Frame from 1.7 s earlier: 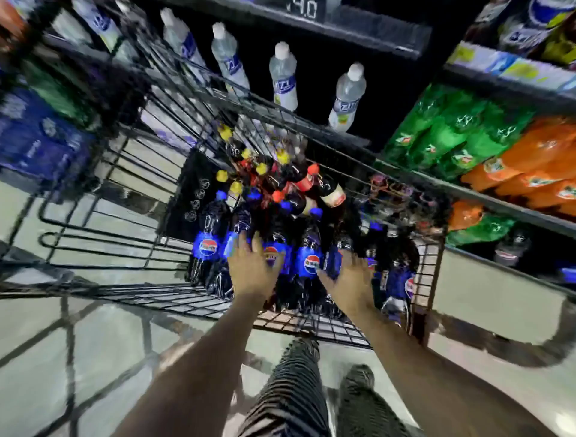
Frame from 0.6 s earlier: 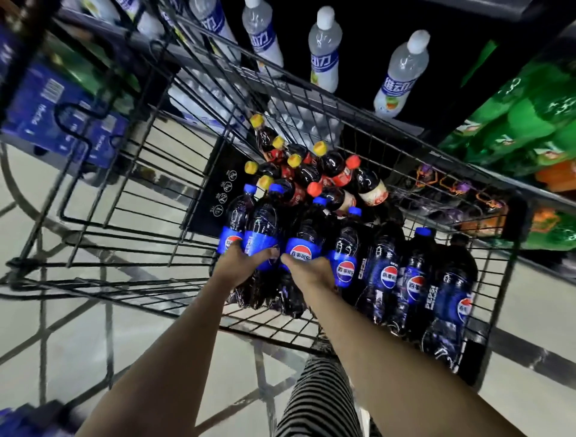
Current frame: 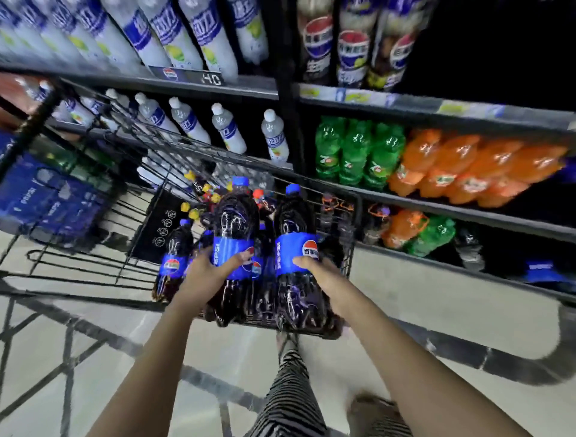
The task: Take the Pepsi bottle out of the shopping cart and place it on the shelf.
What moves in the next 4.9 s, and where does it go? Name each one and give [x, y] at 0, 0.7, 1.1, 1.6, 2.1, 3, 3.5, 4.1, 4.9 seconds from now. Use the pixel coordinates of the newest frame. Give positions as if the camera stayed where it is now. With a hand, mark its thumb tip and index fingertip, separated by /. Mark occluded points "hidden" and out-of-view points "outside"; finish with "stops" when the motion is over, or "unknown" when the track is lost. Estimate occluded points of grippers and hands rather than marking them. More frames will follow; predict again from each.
large blue-cap Pepsi bottle: [233, 252] outside outside outside outside [569, 185] [556, 183] [550, 180] [539, 195]
large blue-cap Pepsi bottle: [297, 257] outside outside outside outside outside outside outside outside
left hand: [249, 255]/[242, 256] outside outside outside outside [567, 207]/[561, 175] [552, 206]/[533, 190] [546, 205]/[525, 186] [567, 264]/[517, 229]
right hand: [291, 262]/[297, 261] outside outside outside outside outside [562, 211]/outside [557, 206]/outside outside

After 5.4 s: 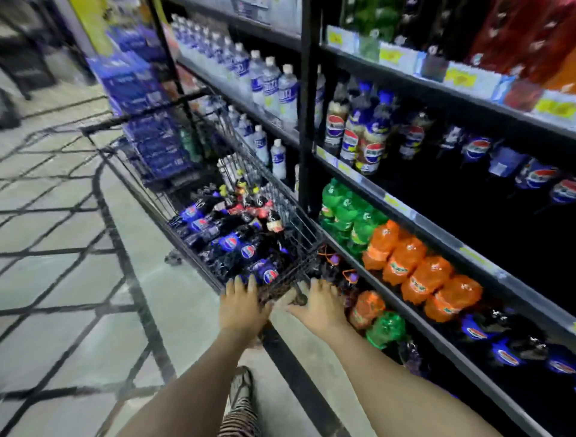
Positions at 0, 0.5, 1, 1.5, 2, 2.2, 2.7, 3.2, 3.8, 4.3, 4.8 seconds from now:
large blue-cap Pepsi bottle: [229, 242] [229, 242] [229, 241] [229, 240] [221, 220] [229, 226] [331, 322] [482, 434] outside outside outside
large black-cap Pepsi bottle: [247, 252] [247, 252] [247, 247] [246, 250] [248, 235] [267, 247] [386, 408] outside outside outside outside
left hand: [273, 298]/[250, 272] [216, 233]/[205, 220] [231, 246]/[221, 243] [228, 248]/[224, 249] [222, 228]/[219, 232] [229, 238]/[228, 236] [333, 340]/[325, 336] outside outside outside outside
right hand: [287, 306]/[312, 284] [230, 243]/[256, 241] [236, 240]/[250, 257] [236, 240]/[247, 255] [244, 230]/[246, 234] [259, 238]/[263, 247] [371, 388]/[385, 395] outside outside outside outside

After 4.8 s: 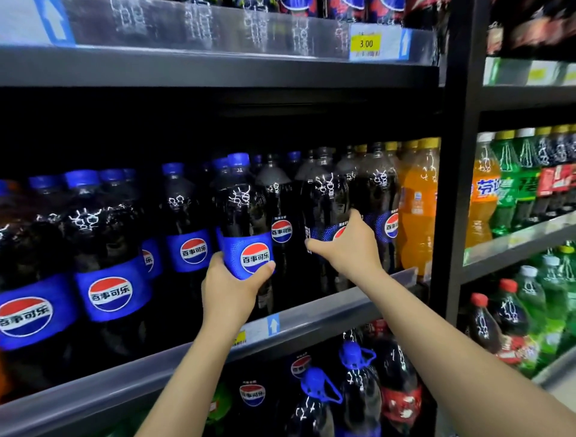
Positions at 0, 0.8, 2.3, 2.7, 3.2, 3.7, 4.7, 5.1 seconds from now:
large black-cap Pepsi bottle: [328, 230] [334, 222] [339, 205] stops
left hand: [271, 261]/[244, 254] [274, 272]/[229, 250] [206, 235]/[125, 277] unknown
right hand: [306, 238]/[347, 210] [316, 251]/[345, 243] [297, 213]/[352, 194] unknown

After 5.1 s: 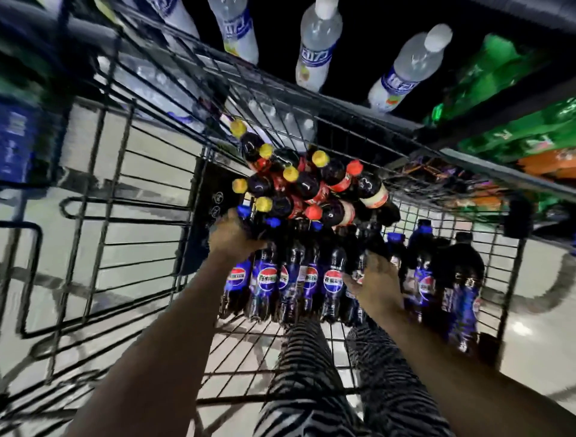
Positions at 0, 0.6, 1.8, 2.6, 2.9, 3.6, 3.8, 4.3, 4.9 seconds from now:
large blue-cap Pepsi bottle: [232, 248] [239, 264] [364, 282] [363, 282] [409, 301] outside outside outside outside
large black-cap Pepsi bottle: [463, 290] [466, 288] [459, 288] [459, 298] [493, 315] outside outside outside outside
left hand: [266, 243]/[236, 219] [269, 268]/[238, 223] [378, 231]/[394, 247] [386, 232]/[391, 244] [438, 249]/[461, 289] outside outside outside outside
right hand: [340, 271]/[371, 255] [419, 289]/[467, 280] [438, 283]/[477, 293] [434, 299]/[454, 304] [471, 322]/[484, 315] outside outside outside outside

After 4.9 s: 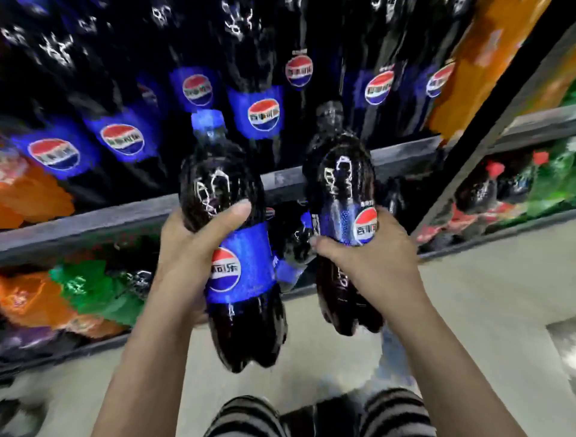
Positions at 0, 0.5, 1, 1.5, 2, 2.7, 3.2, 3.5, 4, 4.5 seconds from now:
large blue-cap Pepsi bottle: [232, 248] [193, 206] [163, 90] [185, 103] [185, 100] [187, 114] [191, 109] [190, 107] [187, 102] [187, 102]
large black-cap Pepsi bottle: [345, 221] [337, 185] [357, 47] [336, 64] [322, 79] [316, 90] [317, 87] [316, 86] [320, 61] [320, 61]
left hand: [245, 213]/[240, 197] [203, 186]/[173, 138] [209, 66]/outside [219, 92]/[149, 45] [221, 88]/[122, 26] [198, 59]/outside [204, 99]/outside [201, 95]/outside [215, 88]/outside [31, 232]/outside
right hand: [313, 240]/[343, 223] [302, 215]/[332, 192] [299, 77]/[368, 30] [291, 83]/[355, 40] [284, 103]/[340, 66] [303, 74]/outside [299, 73]/outside [297, 71]/outside [296, 80]/outside [305, 156]/outside

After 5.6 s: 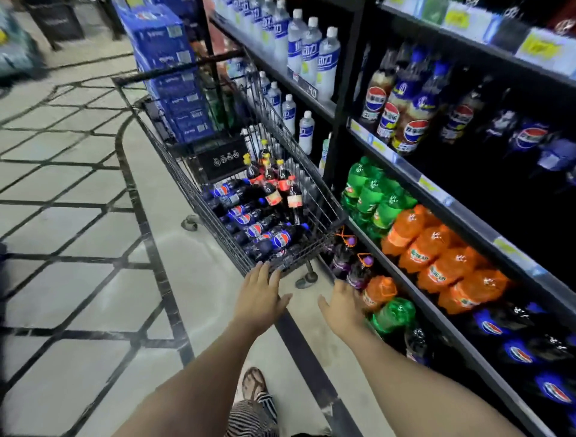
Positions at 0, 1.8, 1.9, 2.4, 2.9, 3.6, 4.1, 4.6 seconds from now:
small black-cap Pepsi bottle: hidden [234, 196] [235, 196] [238, 192] [253, 202] [349, 257] [482, 205] [552, 189]
small blue-cap Pepsi bottle: [284, 239] [279, 220] [278, 219] [274, 216] [272, 208] [390, 291] [549, 238] outside
left hand: [291, 290]/[278, 264] [237, 202]/[232, 189] [238, 203]/[232, 190] [243, 195]/[242, 192] [265, 192]/[266, 209] [376, 247]/[370, 266] [523, 199]/[511, 210] outside/[575, 170]
right hand: [320, 295]/[336, 283] [270, 232]/[279, 248] [271, 232]/[278, 246] [267, 226]/[273, 238] [270, 223]/[285, 228] [388, 298]/[396, 295] [533, 238]/[529, 247] outside

